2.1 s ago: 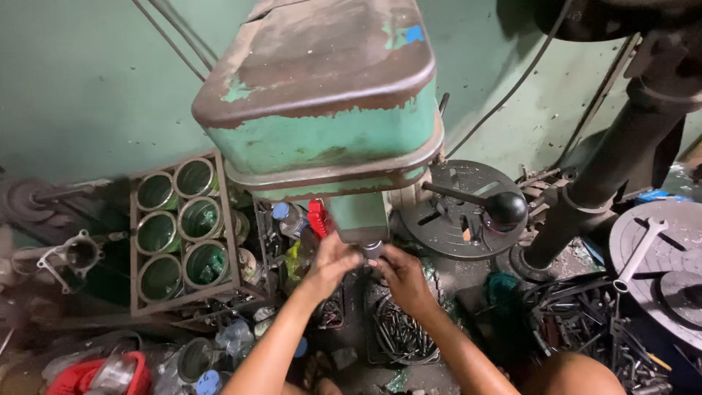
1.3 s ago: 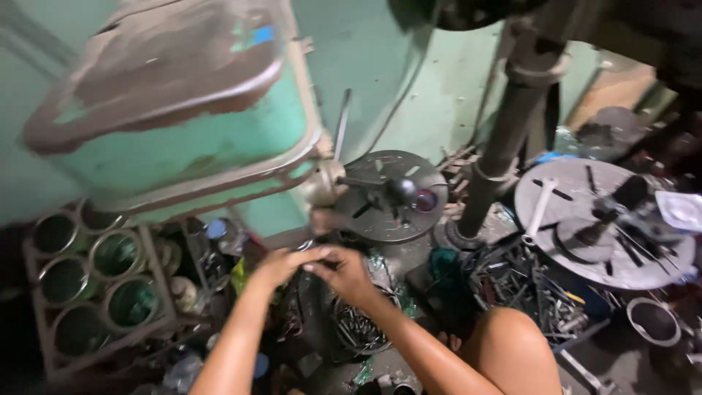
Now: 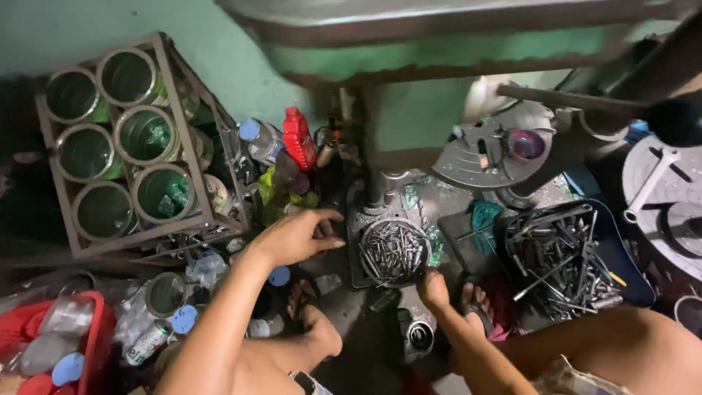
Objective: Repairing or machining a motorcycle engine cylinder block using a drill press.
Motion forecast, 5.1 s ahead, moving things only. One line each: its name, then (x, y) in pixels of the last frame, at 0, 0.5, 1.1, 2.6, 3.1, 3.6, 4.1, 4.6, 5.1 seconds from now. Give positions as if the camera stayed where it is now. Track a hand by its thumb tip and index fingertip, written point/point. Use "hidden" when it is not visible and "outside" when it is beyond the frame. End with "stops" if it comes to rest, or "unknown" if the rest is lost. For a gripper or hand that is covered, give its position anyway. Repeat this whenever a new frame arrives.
left hand: (338, 243)/(340, 223) (336, 259)/(340, 237) (366, 262)/(363, 264) (380, 190)/(375, 224) (394, 192)/(390, 216) (394, 206)/(380, 226) (408, 260)/(382, 259) (376, 259)/(368, 241) (371, 259)/(365, 236)
right hand: (416, 281)/(423, 274) (415, 253)/(416, 245) (403, 251)/(391, 252) (409, 179)/(411, 146) (414, 180)/(424, 140) (419, 185)/(419, 150) (443, 234)/(422, 242) (408, 307)/(420, 286) (410, 298)/(428, 290)

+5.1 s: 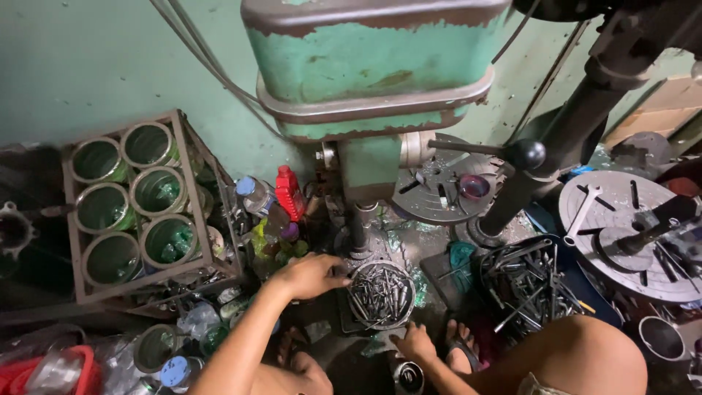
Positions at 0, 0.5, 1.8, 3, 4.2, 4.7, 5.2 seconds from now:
left hand: (344, 283)/(340, 267) (346, 275)/(348, 265) (384, 200)/(381, 198) (381, 237)/(382, 238) (375, 225)/(387, 249) (365, 232)/(375, 247) (366, 273)/(348, 277)
right hand: (393, 338)/(410, 329) (402, 315)/(400, 323) (379, 270)/(371, 266) (377, 213)/(375, 219) (377, 195)/(361, 198) (386, 192)/(369, 208) (379, 259)/(376, 268)

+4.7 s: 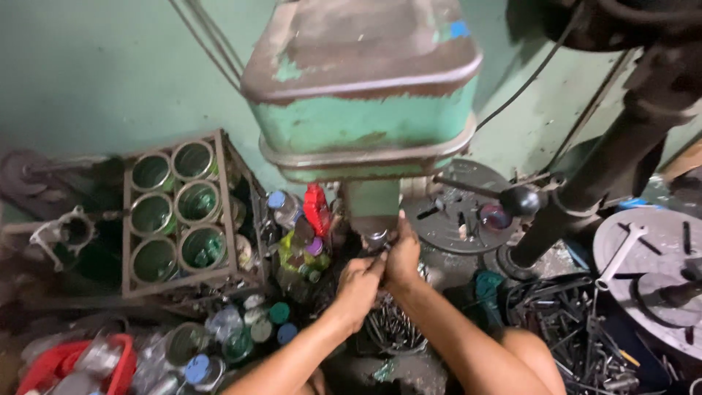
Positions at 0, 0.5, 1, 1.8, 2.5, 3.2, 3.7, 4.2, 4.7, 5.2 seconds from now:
finned metal engine cylinder block: (406, 394) (406, 394) (413, 391) (364, 327) (367, 323) (411, 314) (409, 310) (406, 305) (412, 300) (414, 298)
left hand: (381, 256)/(390, 272) (380, 296)/(362, 296) (375, 313)/(371, 303) (365, 309)/(369, 295) (382, 314)/(383, 274) (417, 312)/(409, 266) (429, 307)/(415, 260) (431, 303)/(413, 259) (422, 308)/(415, 259) (426, 313)/(417, 259)
right hand: (407, 217)/(389, 231) (399, 278)/(396, 286) (403, 385)/(424, 385) (435, 286)/(435, 273) (474, 289)/(474, 278) (459, 353)/(462, 343) (461, 342)/(464, 330) (456, 342)/(459, 329) (455, 343)/(457, 330) (438, 343)/(436, 327)

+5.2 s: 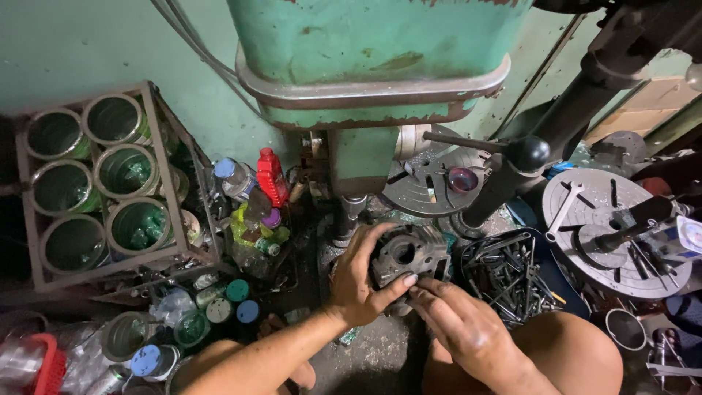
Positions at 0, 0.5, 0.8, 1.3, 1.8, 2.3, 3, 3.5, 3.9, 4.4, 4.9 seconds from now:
finned metal engine cylinder block: (409, 263) (411, 266) (410, 270) (410, 285) (422, 295) (395, 305) (423, 295) (435, 304) (449, 315) (445, 325) (431, 325)
left hand: (410, 280)/(395, 227) (413, 279)/(396, 232) (413, 278)/(395, 236) (410, 273)/(411, 238) (410, 256)/(407, 253) (463, 210)/(452, 184) (466, 202)/(454, 196) (481, 253)/(489, 242) (458, 310)/(451, 291) (443, 314)/(455, 282) (437, 371)/(418, 298)
right hand: (419, 309)/(417, 293) (411, 307)/(427, 296) (431, 315)/(419, 294) (459, 271)/(456, 270) (450, 289)/(426, 288) (425, 288)/(407, 288) (449, 284)/(427, 282) (460, 281)/(435, 298) (462, 290)/(431, 310) (454, 297)/(431, 324) (451, 298)/(427, 317)

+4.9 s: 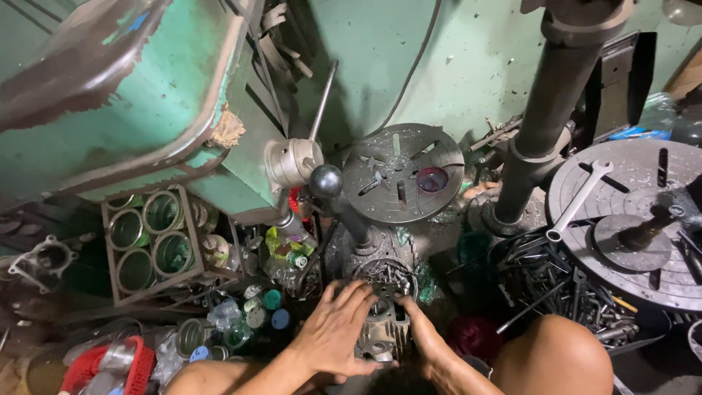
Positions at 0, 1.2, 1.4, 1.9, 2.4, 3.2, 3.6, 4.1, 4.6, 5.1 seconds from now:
finned metal engine cylinder block: (382, 323) (417, 293) (417, 293) (427, 299) (426, 298) (360, 287) (335, 289) (353, 288) (349, 274) (340, 266)
left hand: (380, 367)/(371, 296) (394, 310)/(411, 286) (395, 313)/(415, 291) (398, 313)/(420, 284) (401, 309)/(422, 290) (356, 277)/(347, 275) (315, 269)/(332, 279) (330, 266)/(353, 284) (321, 265)/(338, 266) (308, 251)/(333, 254)
right hand: (401, 296)/(385, 314) (444, 278)/(417, 286) (447, 278)/(422, 281) (453, 278)/(425, 289) (441, 271)/(428, 291) (372, 262)/(385, 267) (370, 260)/(371, 267) (356, 250)/(363, 252) (375, 262)/(356, 268) (365, 265)/(362, 261)

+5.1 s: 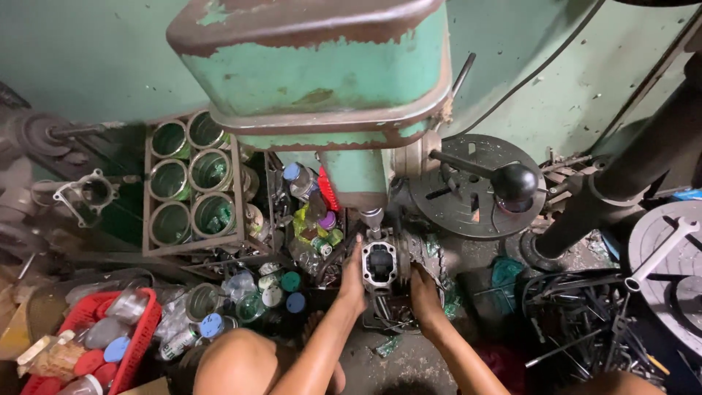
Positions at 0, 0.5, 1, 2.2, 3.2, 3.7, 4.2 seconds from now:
finned metal engine cylinder block: (385, 263) (386, 258) (382, 259) (371, 260) (386, 260) (391, 260) (383, 260)
silver combination wrench: (661, 252) (661, 252) (661, 252) (658, 258) (436, 252) (337, 257) hidden
left hand: (358, 242)/(379, 250) (357, 237)/(370, 250) (358, 235)/(372, 245) (351, 231)/(367, 239) (360, 234)/(380, 239) (344, 257)/(334, 250) (358, 233)/(379, 240)
right hand: (413, 269)/(405, 263) (416, 254)/(421, 244) (372, 234)/(377, 226) (613, 296)/(633, 279) (472, 241)/(446, 259) (308, 271)/(320, 271) (408, 263)/(393, 248)

